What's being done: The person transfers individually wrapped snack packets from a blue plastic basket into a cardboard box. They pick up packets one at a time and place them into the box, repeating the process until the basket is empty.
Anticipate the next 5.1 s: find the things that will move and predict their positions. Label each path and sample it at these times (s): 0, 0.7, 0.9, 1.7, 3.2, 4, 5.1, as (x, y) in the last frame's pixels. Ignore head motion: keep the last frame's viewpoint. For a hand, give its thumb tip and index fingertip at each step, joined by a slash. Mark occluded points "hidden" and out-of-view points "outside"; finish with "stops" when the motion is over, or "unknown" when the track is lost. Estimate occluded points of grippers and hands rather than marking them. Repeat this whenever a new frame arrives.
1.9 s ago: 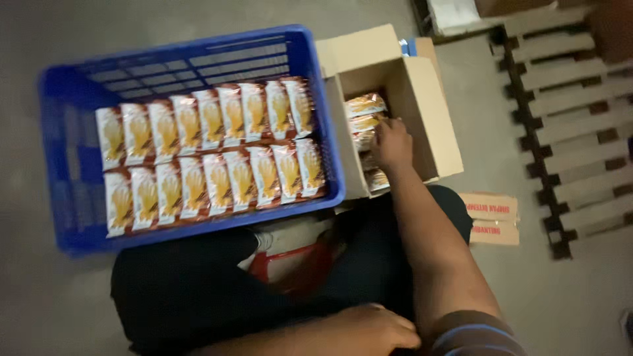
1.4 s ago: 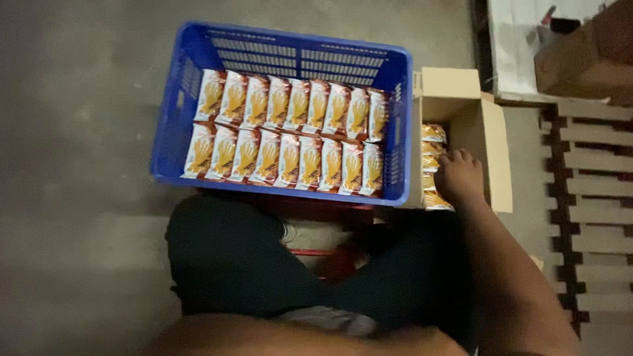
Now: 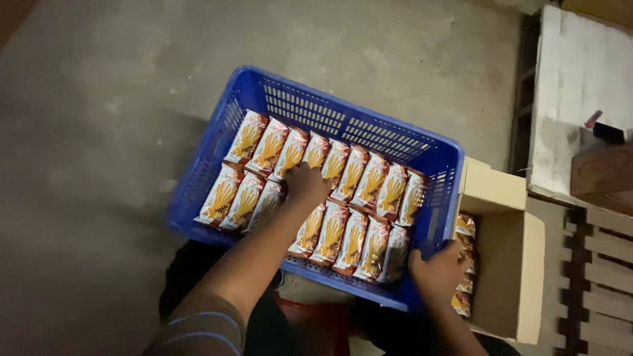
white and brown snack packet: (334, 164) (361, 216) (363, 253) (520, 284) (455, 224) (464, 223) (464, 223)
left hand: (331, 179)/(316, 176) (334, 225)/(333, 220) (338, 255)/(339, 249) (378, 294)/(367, 284) (362, 291)/(356, 280) (376, 288)/(363, 281) (341, 189)/(331, 192)
right hand: (419, 252)/(446, 250) (415, 252)/(448, 247) (411, 256)/(429, 246) (514, 295)/(539, 289) (430, 233)/(451, 219) (437, 241)/(448, 232) (426, 244)/(439, 240)

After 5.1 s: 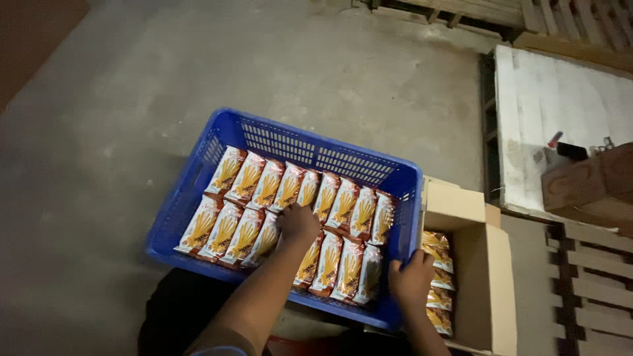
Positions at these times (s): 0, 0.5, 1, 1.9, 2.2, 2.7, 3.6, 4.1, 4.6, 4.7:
white and brown snack packet: (326, 197) (317, 196) (345, 279) (454, 257) (429, 241) (426, 238) (433, 237) stops
left hand: (315, 213)/(307, 217) (305, 213)/(299, 214) (319, 300)/(315, 296) (341, 319)/(340, 306) (331, 321)/(333, 306) (324, 327)/(332, 312) (326, 329)/(331, 311) (334, 328)/(331, 312) (335, 329)/(331, 313) (327, 328)/(328, 313)
right hand: (398, 262)/(411, 257) (398, 262)/(412, 255) (382, 291)/(373, 281) (467, 272)/(466, 253) (450, 252)/(439, 234) (432, 242)/(427, 228) (414, 255)/(418, 228) (413, 244)/(414, 225) stops

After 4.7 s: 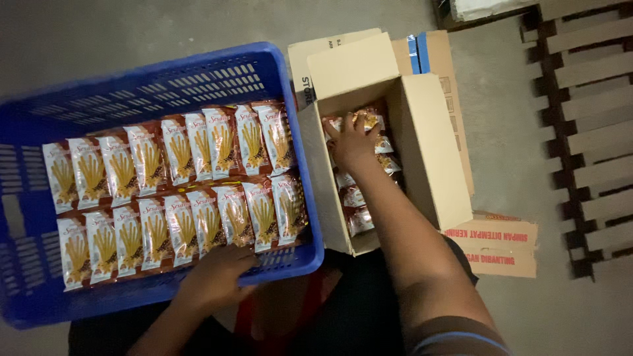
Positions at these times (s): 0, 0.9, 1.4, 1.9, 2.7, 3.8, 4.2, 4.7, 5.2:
white and brown snack packet: (75, 251) (75, 251) (75, 251) (75, 251) (75, 251) (41, 243) (65, 279) (245, 301) (390, 232)
left hand: (258, 288)/(256, 270) (262, 287)/(258, 270) (259, 287)/(258, 267) (262, 282)/(257, 267) (149, 276)/(154, 266) (50, 261)/(57, 259) (73, 301)/(73, 297) (243, 324)/(235, 299) (234, 271)/(232, 261)
right hand: (329, 143)/(324, 119) (335, 170)/(340, 136) (357, 216)/(354, 174) (354, 201)/(353, 183) (325, 210)/(335, 176) (341, 193)/(347, 165) (315, 215)/(324, 180) (253, 305)/(264, 269) (396, 238)/(407, 214)

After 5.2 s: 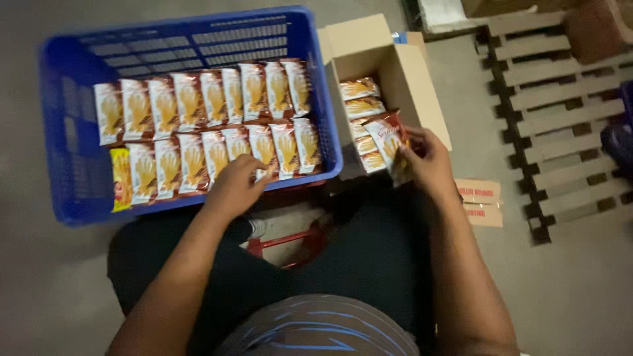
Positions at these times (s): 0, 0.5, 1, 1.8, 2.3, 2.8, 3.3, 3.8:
white and brown snack packet: (391, 145) (373, 148) (366, 149) (368, 148) (365, 143) (377, 138) stops
right hand: (395, 149)/(402, 131) (376, 145)/(373, 142) (360, 169)/(365, 158) (373, 154)/(370, 148) (368, 149)/(369, 148) (347, 155)/(347, 138) (345, 141)/(348, 128) (351, 150)/(345, 129)

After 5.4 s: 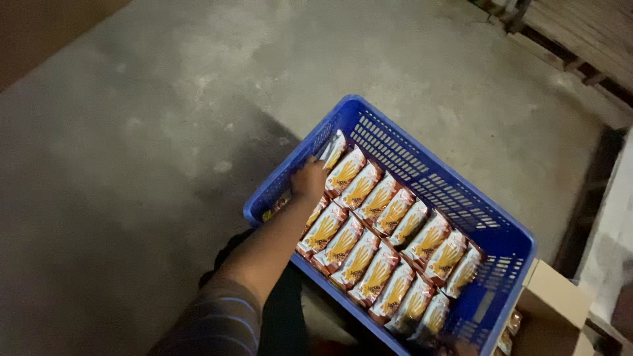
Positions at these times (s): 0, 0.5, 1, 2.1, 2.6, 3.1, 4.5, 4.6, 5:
white and brown snack packet: (333, 151) (376, 253) outside outside outside outside outside stops
left hand: (324, 169)/(324, 167) (356, 260)/(353, 253) outside/(391, 355) (377, 316)/(368, 310) (369, 310)/(365, 309) (372, 310)/(364, 308) (382, 315)/(368, 308) (382, 315)/(371, 309) (356, 241)/(359, 245)
right hand: outside/(439, 342) (437, 345)/(436, 337) outside/(433, 355) outside outside outside/(456, 355) outside/(473, 342) (437, 351)/(444, 331) (421, 341)/(417, 334)

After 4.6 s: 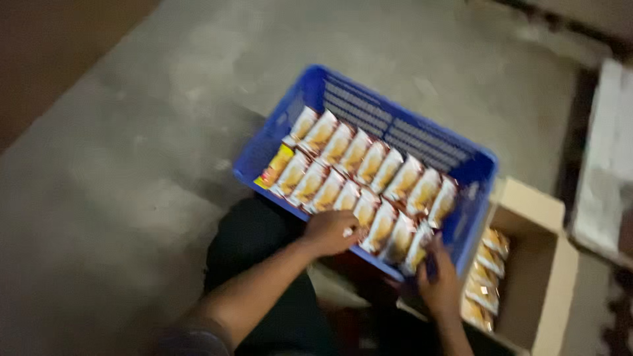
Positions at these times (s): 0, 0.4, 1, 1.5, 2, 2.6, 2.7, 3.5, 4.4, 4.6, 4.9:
white and brown snack packet: (319, 133) (319, 133) (326, 139) (323, 127) (371, 179) (431, 291) (446, 304) (488, 278) (475, 269) stops
left hand: (365, 233)/(357, 234) (334, 179)/(338, 182) (318, 148)/(315, 134) (311, 127)/(312, 129) (363, 197)/(355, 171) (420, 309)/(422, 278) (406, 294)/(416, 275) (381, 250)/(374, 247) (371, 248)/(370, 248) stops
right hand: (424, 264)/(427, 244) (413, 262)/(409, 258) (414, 256)/(410, 262) (416, 270)/(409, 270) (412, 262)/(411, 259) (433, 298)/(443, 293) (452, 312)/(457, 308) (506, 296)/(500, 277) (464, 265)/(478, 264) (459, 265)/(473, 253) (457, 265)/(469, 252)

